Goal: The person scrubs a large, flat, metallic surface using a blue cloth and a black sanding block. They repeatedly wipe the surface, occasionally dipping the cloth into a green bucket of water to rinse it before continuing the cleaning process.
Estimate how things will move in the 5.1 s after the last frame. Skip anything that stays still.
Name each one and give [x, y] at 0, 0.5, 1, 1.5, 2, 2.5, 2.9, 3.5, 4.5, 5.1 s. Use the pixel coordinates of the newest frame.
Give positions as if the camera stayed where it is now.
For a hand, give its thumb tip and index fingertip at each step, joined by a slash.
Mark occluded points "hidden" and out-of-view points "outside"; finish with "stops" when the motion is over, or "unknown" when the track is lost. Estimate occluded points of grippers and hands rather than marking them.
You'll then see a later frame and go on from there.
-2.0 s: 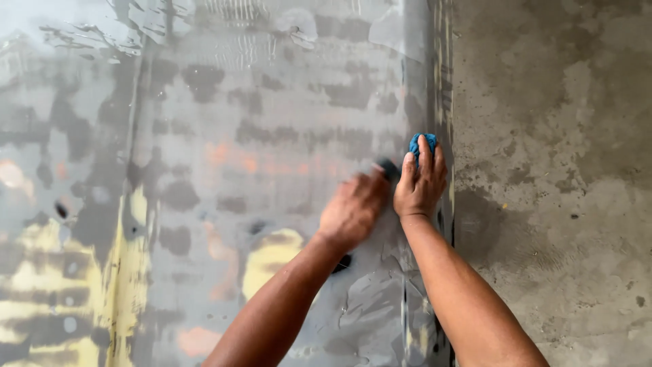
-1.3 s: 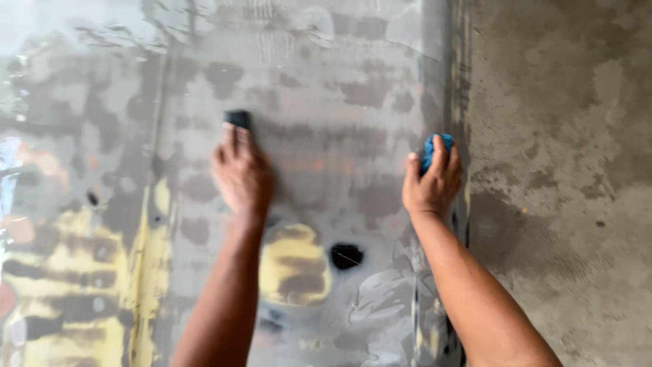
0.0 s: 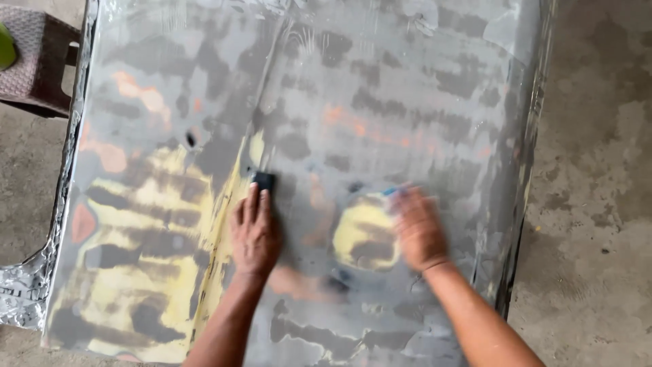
blue cloth: [397, 196] [452, 180] [453, 190] [450, 204] [300, 188] [393, 174] [401, 160] [397, 158] [488, 96] [480, 101]
black sanding block: [263, 185] [269, 139] [305, 132] [417, 190] [393, 208] [465, 197] [448, 199] [497, 157] [488, 196] [481, 189]
left hand: [267, 219]/[265, 191] [291, 171]/[282, 147] [315, 164]/[311, 138] [400, 215]/[404, 188] [314, 199]/[300, 170] [400, 196]/[405, 157] [411, 170]/[409, 135] [404, 168]/[402, 135] [504, 112]/[510, 89] [484, 111]/[501, 95]
right hand: [400, 217]/[395, 196] [432, 191]/[452, 171] [435, 201]/[453, 180] [439, 210]/[449, 195] [363, 213]/[392, 195] [460, 221]/[458, 204] [458, 218]/[451, 205] [489, 174]/[493, 161] [480, 217]/[488, 203] [474, 210]/[483, 194]

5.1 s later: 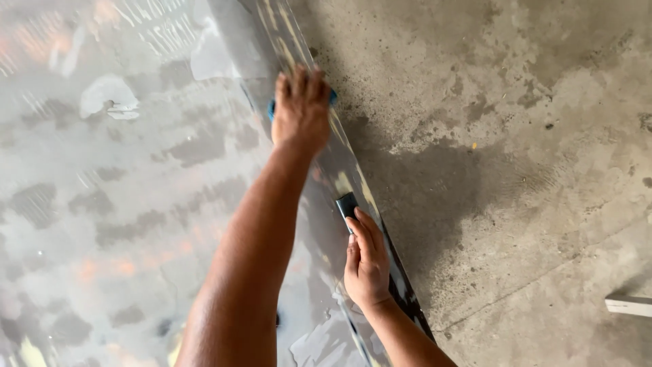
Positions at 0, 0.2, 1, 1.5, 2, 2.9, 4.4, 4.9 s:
blue cloth: [303, 103] [319, 135] [352, 287] outside outside outside outside outside
black sanding block: [348, 208] [345, 204] [388, 330] outside outside outside outside outside
left hand: [312, 112]/[322, 82] [343, 154]/[346, 119] [380, 311]/[378, 269] outside outside outside outside outside
right hand: [353, 237]/[351, 215] [350, 231]/[347, 211] [389, 352]/[388, 333] outside outside outside outside outside

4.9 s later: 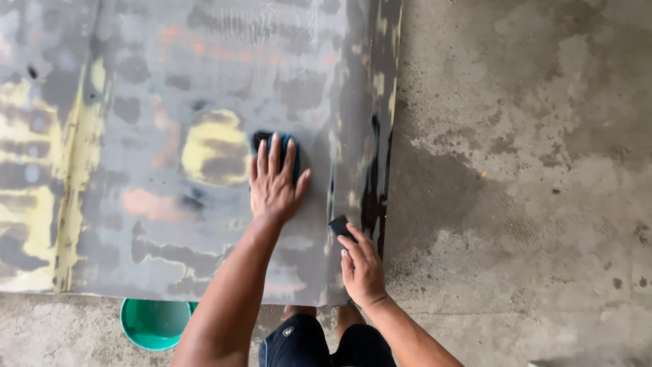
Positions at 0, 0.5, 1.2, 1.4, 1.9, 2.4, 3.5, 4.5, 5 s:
blue cloth: [280, 155] [310, 118] [293, 103] [302, 101] [306, 109] [306, 110] [302, 110] [300, 117] [298, 113]
black sanding block: [342, 229] [376, 137] [352, 207] [379, 171] [388, 154] [380, 122] [400, 64] [407, 127] [398, 168]
left hand: [308, 174]/[291, 142] [329, 140]/[322, 109] [318, 117]/[296, 88] [328, 116]/[305, 84] [330, 125]/[310, 93] [330, 126]/[309, 95] [327, 127]/[306, 97] [325, 132]/[304, 103] [324, 132]/[303, 102]
right hand: [348, 251]/[346, 237] [376, 156]/[377, 138] [362, 225]/[356, 214] [392, 190]/[385, 182] [398, 167]/[390, 155] [391, 137]/[381, 131] [397, 88]/[395, 74] [404, 146]/[406, 132] [397, 182]/[399, 167]

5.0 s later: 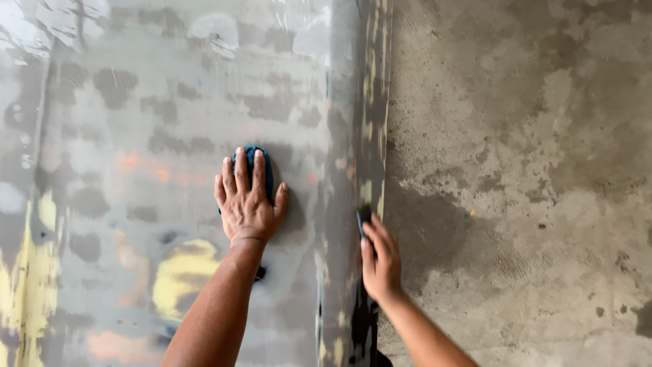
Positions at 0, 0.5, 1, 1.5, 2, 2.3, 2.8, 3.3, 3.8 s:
black sanding block: [365, 221] [331, 214] [334, 166] [329, 107] [346, 118] [323, 215] [372, 251] [384, 151] [386, 127]
right hand: [364, 237]/[366, 221] [339, 239]/[334, 225] [337, 191]/[331, 169] [335, 126]/[329, 109] [347, 141]/[344, 121] [337, 231]/[324, 219] [370, 281]/[373, 261] [380, 168]/[384, 148] [384, 144]/[387, 124]

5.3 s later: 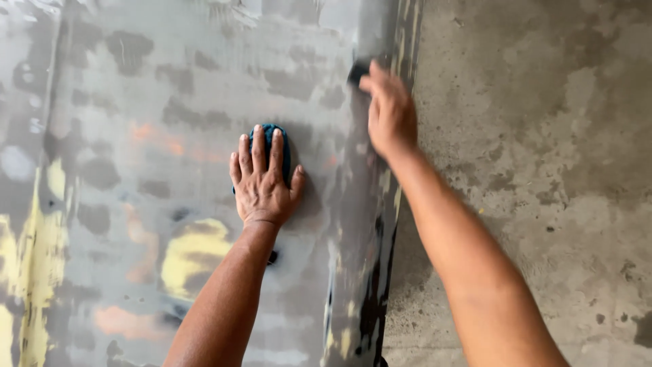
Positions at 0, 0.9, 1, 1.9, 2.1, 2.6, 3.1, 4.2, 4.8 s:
blue cloth: [268, 146] [274, 146] [271, 141] [272, 143] [273, 140] [286, 73] [338, 141] [212, 218] [152, 292]
black sanding block: [359, 74] [317, 263] [319, 220] [407, 67] [402, 140] [359, 236] [351, 249] [336, 348] outside
left hand: [301, 168]/[278, 130] [292, 166]/[277, 128] [293, 167]/[280, 129] [298, 169]/[284, 131] [298, 169]/[283, 130] [326, 108]/[303, 65] [355, 194]/[366, 163] [173, 358]/[172, 324] outside
right hand: [375, 91]/[367, 82] [332, 279]/[320, 272] [340, 225]/[321, 226] [405, 83]/[409, 65] [397, 160]/[402, 142] [354, 252]/[361, 237] [345, 261]/[357, 247] [339, 352]/[340, 335] outside

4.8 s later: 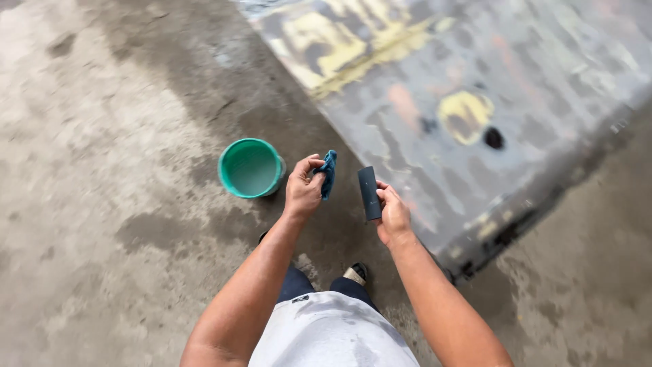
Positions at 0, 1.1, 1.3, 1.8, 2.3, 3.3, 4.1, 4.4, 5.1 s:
blue cloth: [326, 173] [271, 177] [264, 185] [264, 185] [264, 185] [273, 183] [287, 186] [268, 179] [262, 162]
black sanding block: [370, 193] [261, 181] [254, 182] [224, 192] [241, 196] [263, 201] [267, 186] [255, 173] [251, 153]
left hand: [322, 173]/[323, 164] [224, 177]/[226, 172] [238, 191]/[242, 188] [220, 194]/[221, 190] [239, 196]/[242, 196] [263, 202]/[264, 202] [268, 187]/[269, 188] [256, 176]/[259, 177] [252, 156]/[250, 157]
right hand: [379, 190]/[372, 180] [267, 177]/[264, 173] [261, 178]/[256, 174] [229, 186]/[227, 187] [243, 193]/[245, 189] [277, 185]/[278, 181] [288, 189]/[288, 184] [271, 172]/[271, 168] [267, 154]/[266, 167]

